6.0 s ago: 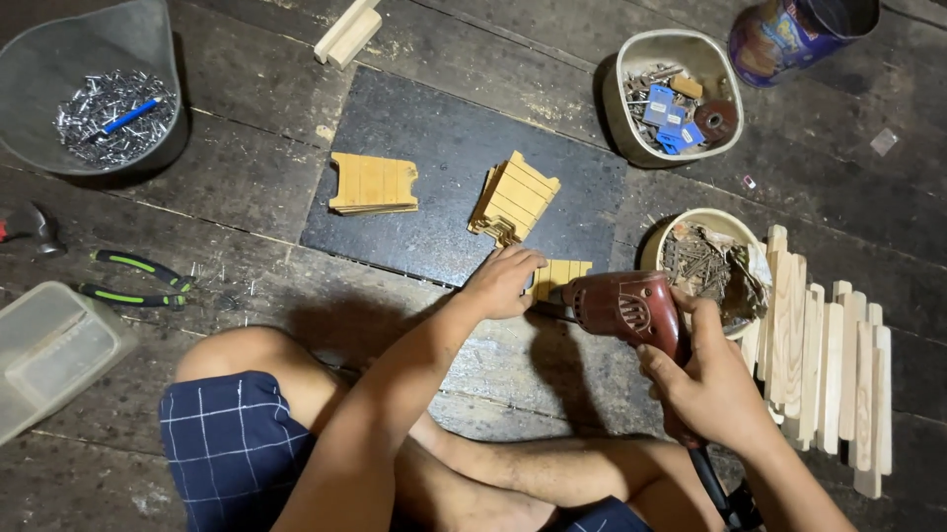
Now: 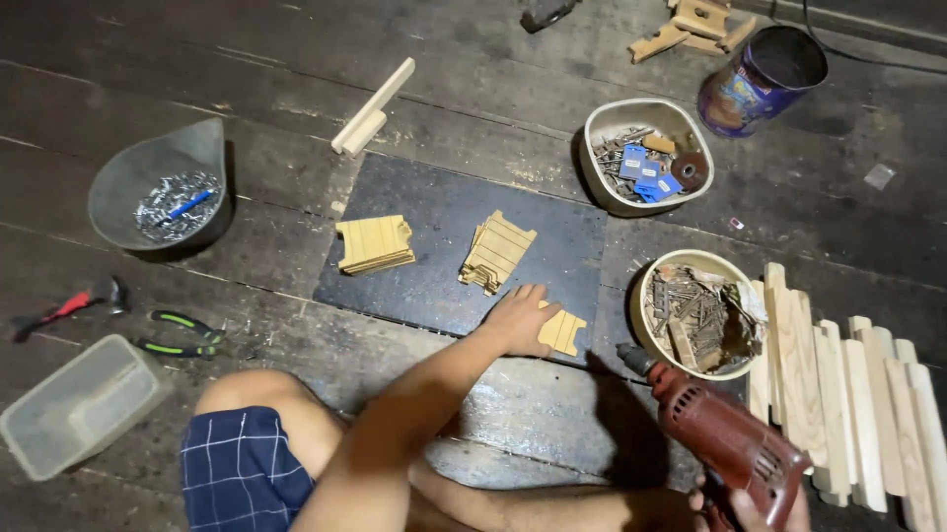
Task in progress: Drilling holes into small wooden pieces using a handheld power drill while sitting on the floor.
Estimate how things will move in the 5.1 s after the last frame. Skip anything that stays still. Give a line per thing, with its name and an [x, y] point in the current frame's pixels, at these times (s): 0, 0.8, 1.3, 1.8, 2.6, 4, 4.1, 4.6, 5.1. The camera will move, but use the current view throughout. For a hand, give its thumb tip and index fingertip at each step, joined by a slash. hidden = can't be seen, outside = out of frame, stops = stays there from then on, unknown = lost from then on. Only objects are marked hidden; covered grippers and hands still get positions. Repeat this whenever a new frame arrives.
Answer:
red power drill: [725, 439] [626, 336] [623, 334] [619, 335] [608, 332] [582, 331] stops
left hand: [547, 350]/[556, 305] [552, 313]/[556, 307] [551, 314]/[555, 307] [551, 315]/[557, 307] [523, 340]/[535, 307] [523, 343]/[538, 312] stops
right hand: [738, 490]/[757, 433] [647, 372]/[667, 310] [642, 373]/[662, 310] [638, 371]/[663, 314] [627, 373]/[647, 308] [600, 368]/[620, 306] stops

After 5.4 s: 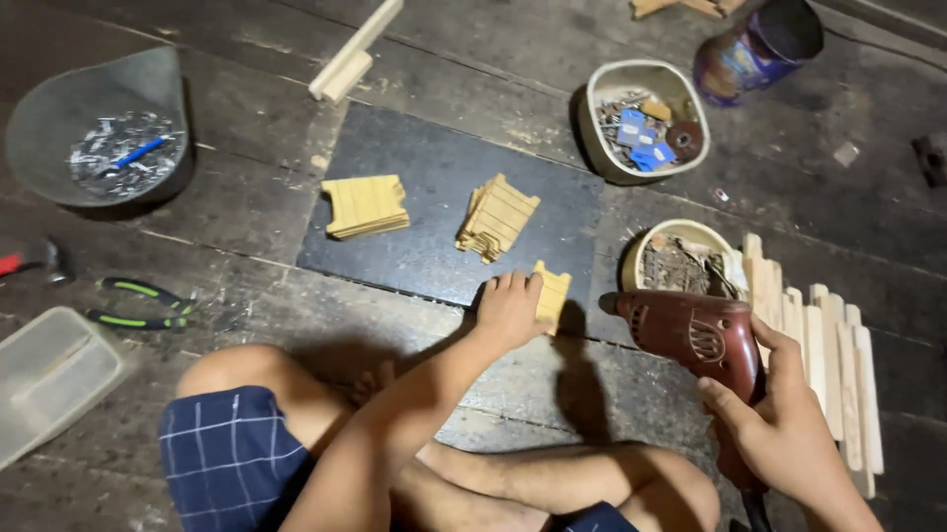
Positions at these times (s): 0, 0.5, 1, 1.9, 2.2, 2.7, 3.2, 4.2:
red power drill: [692, 331] [691, 342] [650, 324] [638, 324] [631, 325] [645, 319] [609, 308] [597, 308]
left hand: [549, 323]/[531, 280] [567, 288]/[559, 269] [567, 289]/[559, 274] [567, 289]/[558, 276] [568, 289]/[558, 275] [555, 301]/[558, 269] [517, 308]/[532, 275] [516, 305]/[533, 278]
right hand: [712, 392]/[748, 325] [710, 395]/[742, 329] [671, 369]/[693, 308] [661, 365]/[683, 306] [654, 367]/[673, 316] [666, 363]/[691, 301] [632, 350]/[651, 288] [622, 352]/[640, 302]

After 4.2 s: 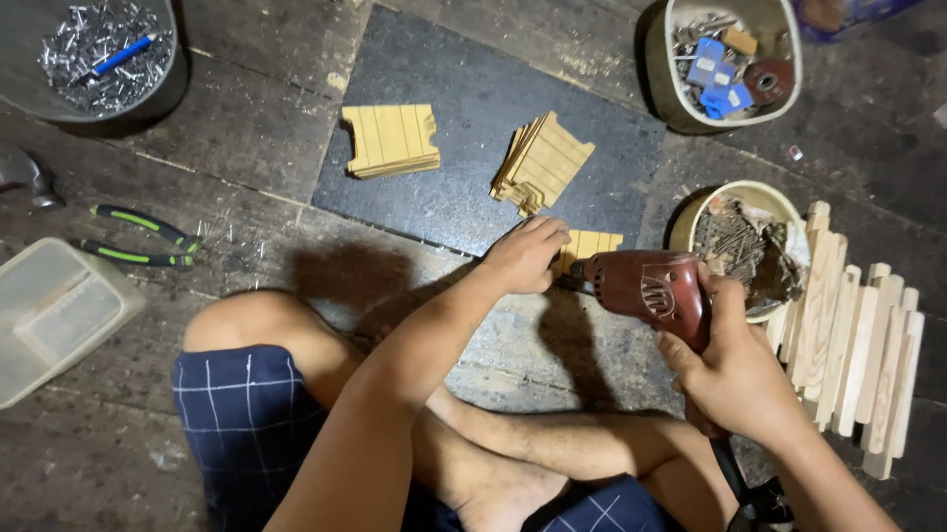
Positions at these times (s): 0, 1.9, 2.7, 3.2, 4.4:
red power drill: [648, 288] [699, 405] [713, 420] [730, 382] [707, 307]
notched yellow wooden piece: [587, 250] [423, 138] [397, 143] stops
notched yellow wooden piece: [550, 160] [550, 160] [541, 180] [586, 270] [596, 266]
left hand: [543, 266]/[565, 238] [409, 191]/[400, 94] [526, 175]/[577, 184] [578, 295]/[597, 238] [594, 256]/[603, 242]
right hand: [674, 343]/[702, 287] [709, 455]/[701, 404] [711, 482]/[741, 455] [727, 443]/[782, 405] [727, 365]/[762, 296]

